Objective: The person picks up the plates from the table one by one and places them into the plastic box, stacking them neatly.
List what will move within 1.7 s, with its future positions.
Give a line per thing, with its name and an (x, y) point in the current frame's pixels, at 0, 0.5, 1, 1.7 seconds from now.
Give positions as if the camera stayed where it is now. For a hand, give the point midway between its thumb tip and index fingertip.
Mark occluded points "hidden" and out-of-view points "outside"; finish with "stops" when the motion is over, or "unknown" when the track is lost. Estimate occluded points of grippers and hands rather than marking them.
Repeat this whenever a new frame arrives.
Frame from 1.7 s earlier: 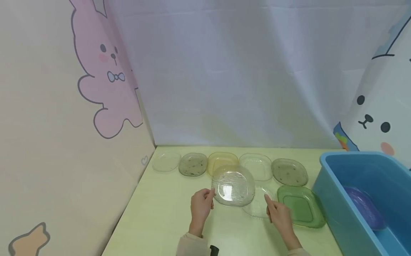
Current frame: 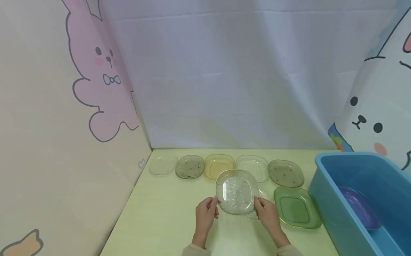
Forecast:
smoky gray transparent plate: (237, 191) (239, 191) (247, 166) (253, 121)
right hand: (255, 203) (256, 203) (266, 178) (274, 130)

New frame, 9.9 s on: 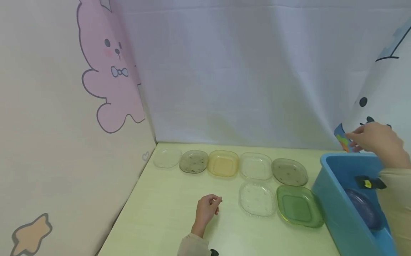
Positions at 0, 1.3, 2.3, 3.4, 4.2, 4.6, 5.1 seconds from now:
clear textured plate: (258, 199) (258, 199) (258, 199) (258, 199) (250, 197) (248, 188) (249, 186)
left hand: (221, 200) (230, 200) (239, 196) (239, 200) (231, 199) (229, 193) (228, 190)

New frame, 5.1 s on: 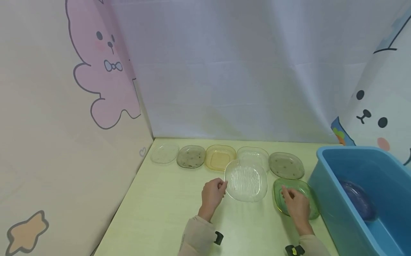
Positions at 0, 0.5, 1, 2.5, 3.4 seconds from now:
clear textured plate: (246, 181) (245, 182) (244, 184) (246, 179) (266, 140)
right hand: (281, 190) (269, 190) (262, 194) (265, 189) (289, 143)

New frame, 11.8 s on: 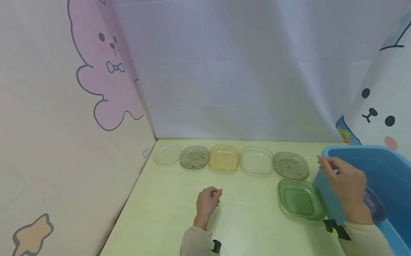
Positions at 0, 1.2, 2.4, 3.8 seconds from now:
left hand: (221, 193) (227, 195) (266, 193) (280, 207)
right hand: (320, 160) (309, 191) (304, 192) (305, 196)

